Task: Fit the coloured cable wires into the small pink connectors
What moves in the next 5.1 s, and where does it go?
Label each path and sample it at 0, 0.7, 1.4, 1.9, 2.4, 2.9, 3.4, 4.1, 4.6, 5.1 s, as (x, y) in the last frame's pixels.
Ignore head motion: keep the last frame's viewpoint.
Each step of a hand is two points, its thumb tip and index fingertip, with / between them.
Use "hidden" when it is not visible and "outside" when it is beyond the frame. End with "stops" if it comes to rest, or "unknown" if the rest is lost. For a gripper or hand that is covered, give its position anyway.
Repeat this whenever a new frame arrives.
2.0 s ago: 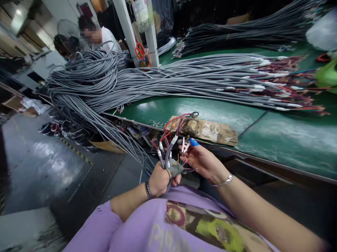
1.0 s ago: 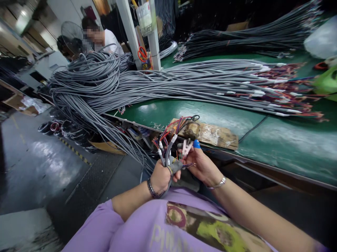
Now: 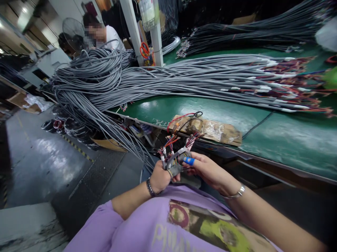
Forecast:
bunch of grey cables with coloured wires: (170, 160) (168, 159) (167, 159) (166, 160) (168, 163) (167, 162) (165, 153) (169, 151) (171, 151) (168, 157)
left hand: (181, 165)/(180, 177) (182, 167)/(179, 177) (181, 166)/(177, 176) (180, 167)/(176, 178) (181, 168)/(176, 178) (180, 166)/(176, 177) (182, 159)/(178, 170) (185, 154)/(182, 166) (188, 156)/(184, 168) (182, 161)/(180, 172)
right hand: (182, 159)/(183, 163) (178, 162)/(178, 156) (177, 160)/(178, 156) (187, 151)/(192, 149) (175, 166)/(178, 168) (177, 161)/(181, 163) (194, 138)/(185, 147) (191, 138)/(187, 144) (191, 137)/(185, 143) (189, 154)/(186, 159)

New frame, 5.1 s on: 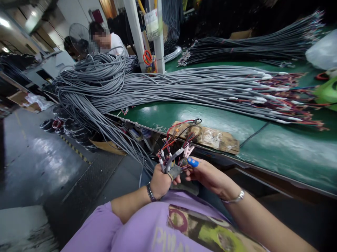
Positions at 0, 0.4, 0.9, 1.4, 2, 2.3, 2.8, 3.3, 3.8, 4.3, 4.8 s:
bunch of grey cables with coloured wires: (167, 162) (175, 168) (166, 163) (170, 167) (168, 165) (170, 168) (167, 161) (171, 159) (173, 159) (167, 164) (175, 168)
left hand: (181, 167)/(179, 178) (191, 179)/(184, 185) (178, 167)/(177, 179) (183, 172)/(179, 185) (181, 169)/(177, 181) (184, 172)/(179, 183) (180, 164)/(178, 176) (184, 161)/(181, 172) (187, 163)/(183, 173) (181, 168)/(178, 178) (187, 178)/(182, 185)
right hand: (188, 160)/(185, 165) (179, 171)/(180, 172) (178, 169)/(182, 172) (189, 157)/(190, 157) (178, 170)/(183, 165) (183, 162)/(186, 161) (191, 145)/(184, 153) (194, 144)/(184, 153) (191, 143)/(186, 149) (193, 155)/(183, 161) (180, 170)/(179, 170)

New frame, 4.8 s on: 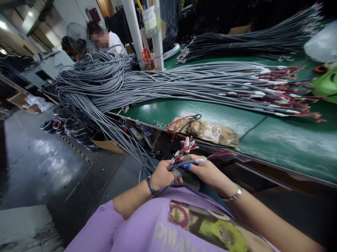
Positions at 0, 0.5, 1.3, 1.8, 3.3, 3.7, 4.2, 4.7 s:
bunch of grey cables with coloured wires: (176, 163) (171, 163) (162, 156) (165, 152) (169, 152) (172, 152) (167, 155) (167, 151)
left hand: (188, 172)/(183, 179) (186, 169)/(181, 179) (176, 158)/(175, 169) (181, 159)/(177, 167) (186, 157)/(182, 165) (189, 156)/(184, 167) (184, 159)/(181, 169) (183, 152)/(181, 163)
right hand: (181, 165)/(180, 165) (179, 163)/(181, 168) (180, 161)/(186, 167) (199, 145)/(190, 152) (196, 140)/(188, 149) (193, 137)/(185, 143) (191, 139)/(187, 142) (195, 139)/(185, 146)

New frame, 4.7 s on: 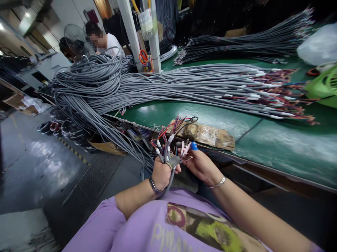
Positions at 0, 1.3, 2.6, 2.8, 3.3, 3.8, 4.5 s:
bunch of grey cables with coloured wires: (164, 154) (173, 165) (168, 156) (168, 156) (167, 156) (168, 156) (164, 159)
left hand: (180, 155)/(178, 166) (187, 174)/(181, 181) (185, 161)/(181, 172) (184, 160)/(181, 171) (183, 160)/(179, 170) (185, 160)/(181, 171) (179, 163)/(177, 175)
right hand: (192, 142)/(182, 149) (181, 163)/(181, 166) (189, 142)/(182, 149) (189, 141)/(182, 146) (191, 141)/(182, 148) (189, 142)/(183, 148) (187, 145)/(179, 155)

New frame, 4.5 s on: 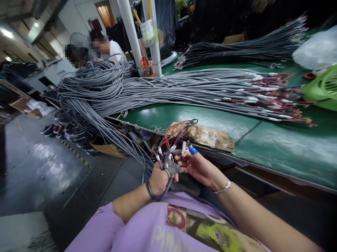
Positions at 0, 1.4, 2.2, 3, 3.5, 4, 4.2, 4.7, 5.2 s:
right hand: (187, 147)/(180, 156) (193, 141)/(181, 151) (192, 142)/(182, 148) (191, 142)/(183, 149) (183, 167)/(184, 169) (179, 165)/(183, 169) (191, 154)/(188, 161) (190, 143)/(182, 149) (194, 145)/(184, 152)

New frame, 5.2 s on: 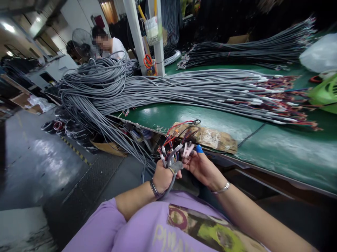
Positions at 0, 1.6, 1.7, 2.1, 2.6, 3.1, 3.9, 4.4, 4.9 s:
bunch of grey cables with coloured wires: (168, 158) (168, 157) (168, 157) (160, 162) (157, 165) (161, 165) (149, 156) (170, 163) (169, 167)
left hand: (183, 162)/(180, 175) (185, 164)/(184, 163) (184, 164)/(183, 163) (173, 168)/(172, 165) (169, 180)/(171, 165) (176, 181)/(177, 171) (164, 164)/(165, 161) (185, 173)/(177, 173) (185, 179)/(178, 179)

